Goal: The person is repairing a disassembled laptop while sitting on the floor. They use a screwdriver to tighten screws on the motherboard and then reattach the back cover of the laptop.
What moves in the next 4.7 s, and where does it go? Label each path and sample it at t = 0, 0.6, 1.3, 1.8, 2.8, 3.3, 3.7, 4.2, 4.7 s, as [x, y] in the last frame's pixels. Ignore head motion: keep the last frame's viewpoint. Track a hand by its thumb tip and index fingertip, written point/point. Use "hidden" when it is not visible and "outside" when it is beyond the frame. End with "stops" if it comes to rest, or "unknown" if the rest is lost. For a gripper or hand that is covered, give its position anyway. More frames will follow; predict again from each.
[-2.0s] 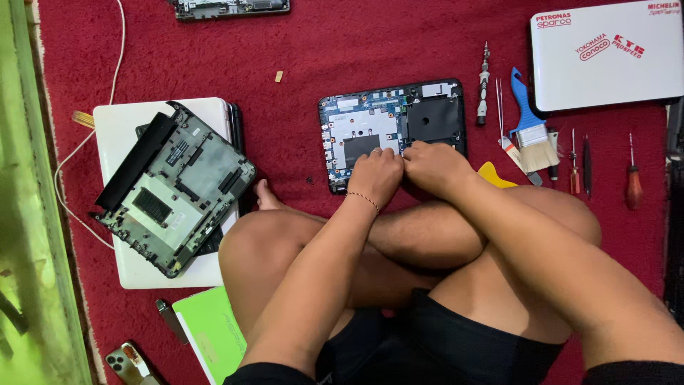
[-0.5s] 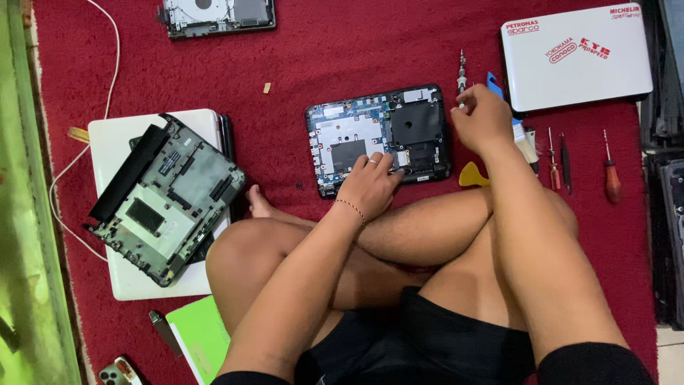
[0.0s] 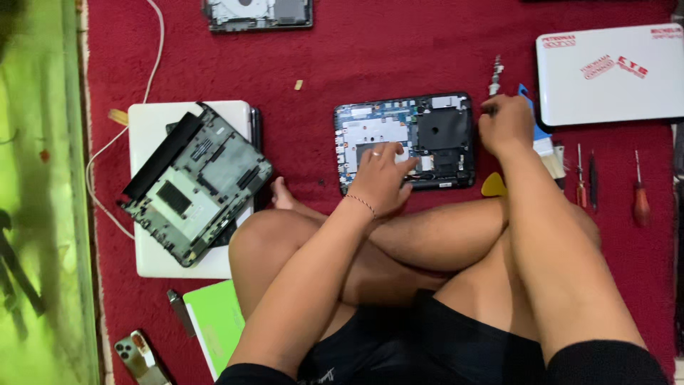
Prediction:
black laptop back cover: [196, 184] [191, 183] [193, 162] [388, 80] [406, 142] [403, 142] [399, 144] [399, 143] [406, 136]
small black laptop body with motherboard: [404, 143] [404, 143] [404, 143] [404, 143] hidden hidden hidden hidden [407, 126]
left hand: [406, 186]/[412, 164] [172, 197]/[155, 186] [127, 219]/[103, 209] [260, 124]/[255, 110] [343, 171]/[331, 152] [344, 169]/[329, 144] [344, 169]/[328, 142] [346, 166]/[331, 136] [363, 128]/[338, 122]
right hand: [484, 116]/[484, 105] [460, 123]/[470, 106] [265, 142]/[260, 119] [493, 80]/[509, 44] [457, 142]/[478, 113] [457, 145]/[475, 115] [451, 146]/[471, 113] [452, 144]/[474, 117] [476, 90]/[484, 95]

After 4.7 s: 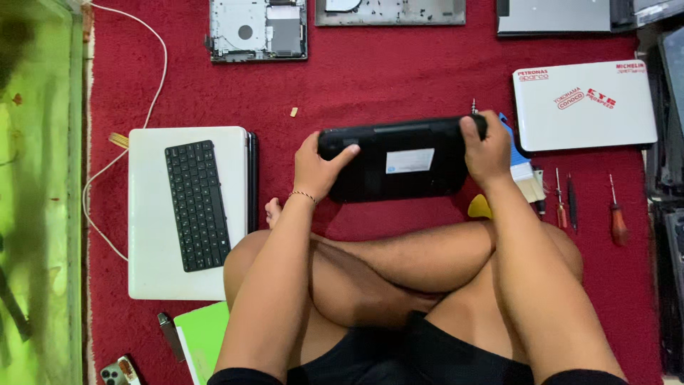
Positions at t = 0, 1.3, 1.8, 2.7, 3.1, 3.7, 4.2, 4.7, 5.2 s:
black laptop back cover: [398, 158] [409, 143] [405, 158] [400, 157] [393, 152] [411, 167] [403, 164] [401, 163] [392, 163]
small black laptop body with motherboard: [398, 150] [409, 134] [406, 145] [400, 140] [393, 138] [411, 164] [403, 160] [401, 159] [392, 158]
left hand: [357, 151]/[333, 145] [365, 164]/[340, 154] [370, 154]/[353, 133] [349, 139]/[350, 119] [354, 147]/[341, 120] [365, 171]/[367, 153] [371, 171]/[374, 151] [397, 170]/[396, 147] [404, 169]/[402, 146]
right hand: [461, 117]/[469, 121] [489, 129]/[502, 102] [432, 147]/[455, 124] [455, 130]/[456, 119] [420, 167]/[424, 138] [380, 175]/[377, 154] [396, 171]/[397, 151] [421, 168]/[419, 151] [444, 171]/[445, 146]

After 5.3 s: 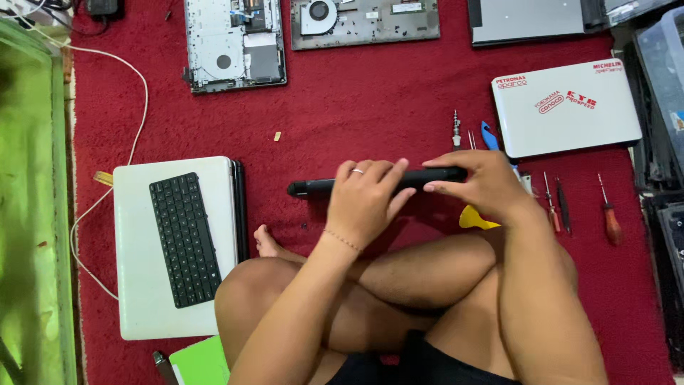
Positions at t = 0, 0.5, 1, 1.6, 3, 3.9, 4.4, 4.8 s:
black laptop back cover: [379, 184] [386, 176] [393, 174] [367, 123] [374, 173] stops
small black laptop body with motherboard: [379, 180] [387, 170] [393, 169] [367, 123] [374, 173] stops
grey and black precision screwdriver: [456, 134] [456, 134] [456, 134] [456, 134] [459, 142] [406, 126] [391, 138] [391, 145]
left hand: [405, 188]/[402, 166] [390, 180]/[383, 157] [399, 179]/[393, 154] [326, 147]/[321, 150] [312, 190]/[299, 187] [283, 197]/[298, 194] [284, 184]/[288, 189] [295, 194]/[298, 191]
right hand: [430, 189]/[428, 166] [431, 179]/[438, 146] [412, 180]/[418, 155] [454, 133]/[493, 100] [449, 160]/[456, 154] [442, 135]/[440, 125] [432, 143]/[429, 128] [426, 148]/[430, 135]

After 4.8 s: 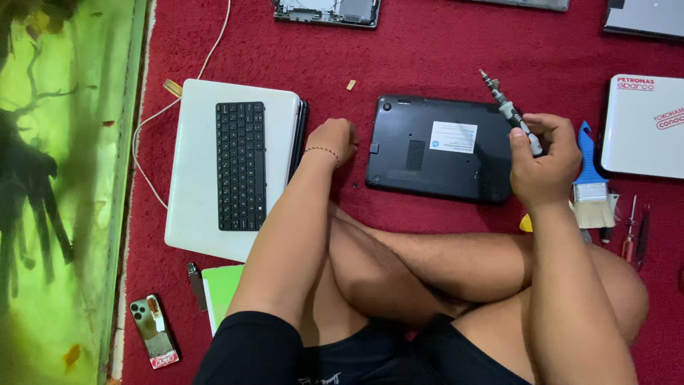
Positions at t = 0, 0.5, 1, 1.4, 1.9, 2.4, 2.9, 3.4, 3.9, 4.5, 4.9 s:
grey and black precision screwdriver: [510, 111] [507, 104] [545, 119] [556, 111] [556, 110] [631, 125] [564, 191] [553, 190] [541, 188] [539, 189] [544, 194]
tiny screw: hidden hidden [431, 125] [455, 124] [454, 129] [504, 132] [507, 191] [504, 191] [501, 190] [501, 191] hidden
left hand: [352, 147]/[355, 146] [351, 127]/[347, 128] [431, 125]/[421, 123] [451, 129]/[442, 119] [451, 134]/[444, 126] [464, 155]/[462, 131] [461, 217]/[483, 190] [459, 217]/[486, 188] [458, 215]/[486, 187] [463, 215]/[485, 188] [470, 208]/[487, 179]
right hand: [519, 130]/[528, 117] [512, 124]/[526, 115] [539, 129]/[570, 129] [535, 127]/[567, 129] [531, 131]/[567, 129] [605, 144]/[655, 146] [549, 197]/[565, 192] [536, 196]/[550, 192] [528, 194]/[540, 189] [520, 197]/[535, 188] [519, 196]/[544, 195]

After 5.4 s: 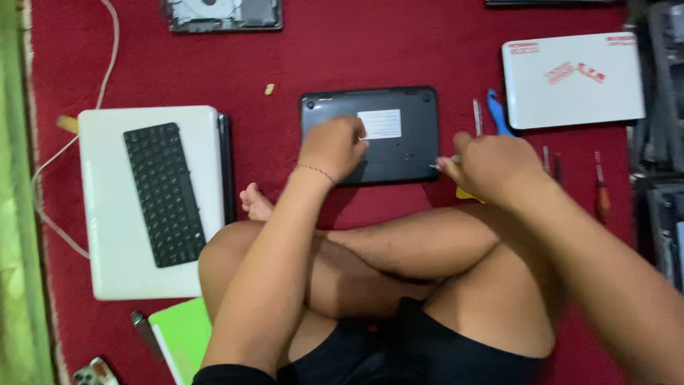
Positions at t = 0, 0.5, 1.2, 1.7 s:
left hand: [362, 144]/[362, 138] [270, 183]/[275, 164] [286, 153]/[291, 151] [310, 157]/[305, 157]

